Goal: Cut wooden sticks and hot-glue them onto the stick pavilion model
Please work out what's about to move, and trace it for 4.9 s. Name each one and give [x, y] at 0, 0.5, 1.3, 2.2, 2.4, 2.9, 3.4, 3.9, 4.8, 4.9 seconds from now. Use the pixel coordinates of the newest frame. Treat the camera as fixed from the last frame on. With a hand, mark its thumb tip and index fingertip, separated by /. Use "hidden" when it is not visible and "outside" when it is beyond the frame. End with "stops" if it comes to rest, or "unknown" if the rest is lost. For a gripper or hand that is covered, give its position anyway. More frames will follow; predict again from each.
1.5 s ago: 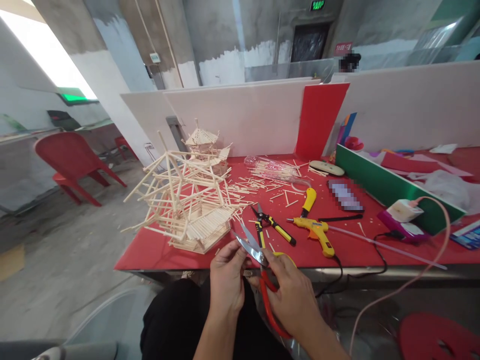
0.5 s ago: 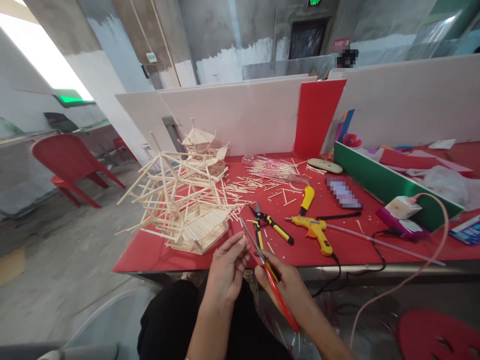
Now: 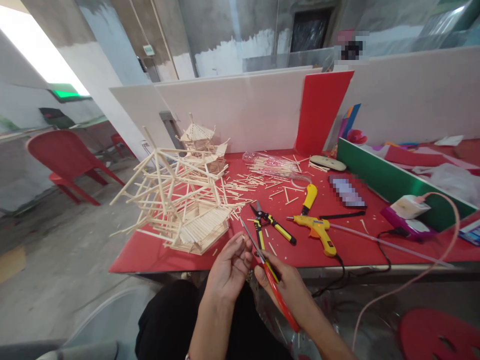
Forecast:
scissors with red and yellow handles: [265, 265] [265, 264] [262, 270] [267, 268] [270, 268] [266, 268] [263, 272] [261, 271] stops
short wooden stick piece: [244, 236] [240, 241] [241, 249] [245, 245] [249, 243] [242, 251] [240, 249] [234, 254] hidden hidden
left hand: [243, 240]/[241, 235] [247, 243]/[240, 236] [249, 249]/[243, 245] [246, 248]/[253, 256] [249, 247]/[255, 251] [243, 254]/[246, 268] [239, 253]/[247, 256] [235, 255]/[241, 270] [237, 256]/[243, 271] [236, 257]/[241, 274]
right hand: [256, 268]/[253, 251] [258, 276]/[263, 248] [251, 283]/[258, 254] [275, 280]/[261, 249] [275, 279]/[263, 252] [272, 281]/[261, 250] [274, 282]/[257, 255] [267, 283]/[254, 253] [269, 288]/[255, 255] [270, 290]/[254, 256]

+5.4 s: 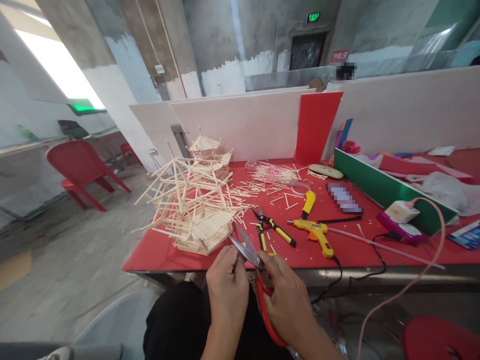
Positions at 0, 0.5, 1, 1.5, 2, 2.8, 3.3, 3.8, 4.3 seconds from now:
scissors with red and yellow handles: [261, 270] [259, 272] [258, 269] [257, 271] [255, 278] stops
left hand: [239, 254]/[250, 261] [236, 256]/[248, 258] [235, 254]/[247, 258] [235, 257]/[247, 263] [233, 262]/[245, 270] [233, 264]/[245, 271] [233, 262]/[243, 272] [231, 262]/[241, 267] [230, 261]/[241, 267]
right hand: [272, 285]/[257, 255] [268, 288]/[254, 257] [268, 288]/[253, 255] [266, 289]/[251, 256] [263, 291]/[249, 261] [265, 293]/[249, 266] [264, 296]/[249, 262] [264, 295]/[248, 265] [264, 295]/[247, 266]

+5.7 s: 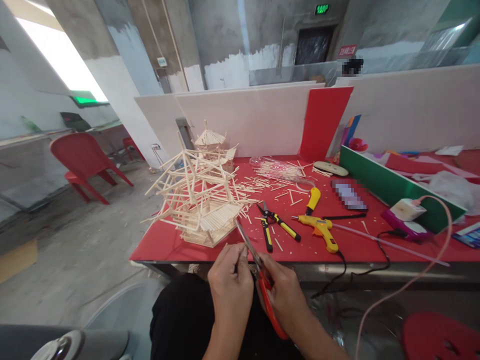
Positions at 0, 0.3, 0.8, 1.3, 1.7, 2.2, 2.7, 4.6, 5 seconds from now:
scissors with red and yellow handles: [260, 267] [277, 244] [260, 214] stops
short wooden stick piece: [247, 245] [247, 243] [238, 238] [229, 240] [215, 240] [204, 236] [200, 234] [206, 251] [201, 249]
left hand: [243, 251]/[253, 251] [248, 248]/[252, 247] [240, 239]/[242, 239] [233, 240]/[239, 243] [216, 241]/[223, 249] [197, 242]/[199, 240] [196, 237]/[200, 239] [208, 258]/[203, 253] [205, 252]/[198, 248]
right hand: [265, 280]/[251, 257] [273, 249]/[276, 234] [261, 217]/[262, 214] [235, 243]/[229, 237] [222, 244]/[215, 239] [214, 241]/[208, 235] [211, 238]/[205, 231] [323, 234]/[328, 237] unknown

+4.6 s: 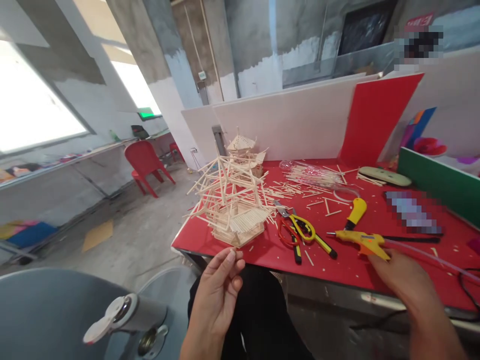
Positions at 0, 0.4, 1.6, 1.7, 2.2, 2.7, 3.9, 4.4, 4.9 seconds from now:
yellow hot glue gun: [366, 243] hidden [262, 216] [262, 216] [263, 216] [264, 217] stops
short wooden stick piece: [235, 249] [230, 246] [229, 235] stops
left hand: [236, 255]/[232, 250] [233, 249]/[228, 244] [232, 237]/[231, 242] [232, 237]/[231, 241] [232, 237]/[231, 242] [232, 236]/[232, 242] [232, 237]/[232, 242] [233, 236]/[233, 242] [234, 233]/[234, 240]

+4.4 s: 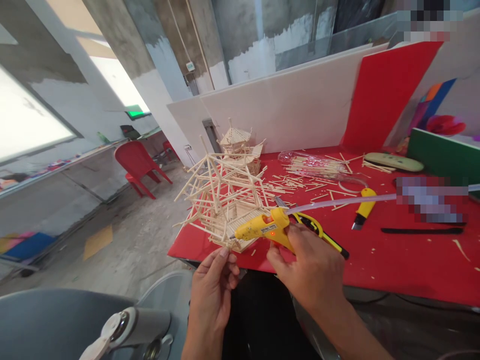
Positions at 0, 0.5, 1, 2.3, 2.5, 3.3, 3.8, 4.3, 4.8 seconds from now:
yellow hot glue gun: [271, 225] [268, 226] [267, 224] [392, 260] stops
left hand: [230, 249]/[232, 254] [232, 245]/[232, 251] [230, 244]/[231, 250] [229, 253]/[229, 264] [230, 255]/[230, 262] [223, 261]/[231, 257] [227, 252]/[228, 257] [217, 248]/[217, 249] [215, 246]/[216, 247]

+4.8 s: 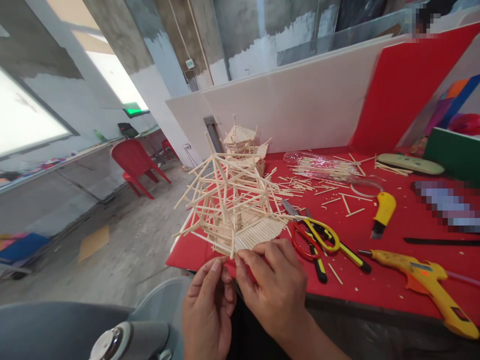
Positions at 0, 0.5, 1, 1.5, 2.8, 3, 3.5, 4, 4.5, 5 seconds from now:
left hand: [224, 264]/[223, 263] [224, 265]/[223, 264] [233, 264]/[231, 260] [231, 266]/[233, 268] [237, 258]/[236, 275] [237, 260]/[237, 275] [235, 261]/[233, 270] [236, 263]/[233, 276] [260, 279]/[261, 284] [267, 283]/[264, 268]
right hand: [244, 258]/[240, 255] [242, 263]/[239, 253] [247, 268]/[237, 252] [248, 268]/[237, 256] [256, 264]/[246, 253] [256, 268]/[246, 258] [250, 270]/[238, 258] [258, 267]/[247, 249] [265, 277]/[255, 282] [266, 283]/[262, 291]

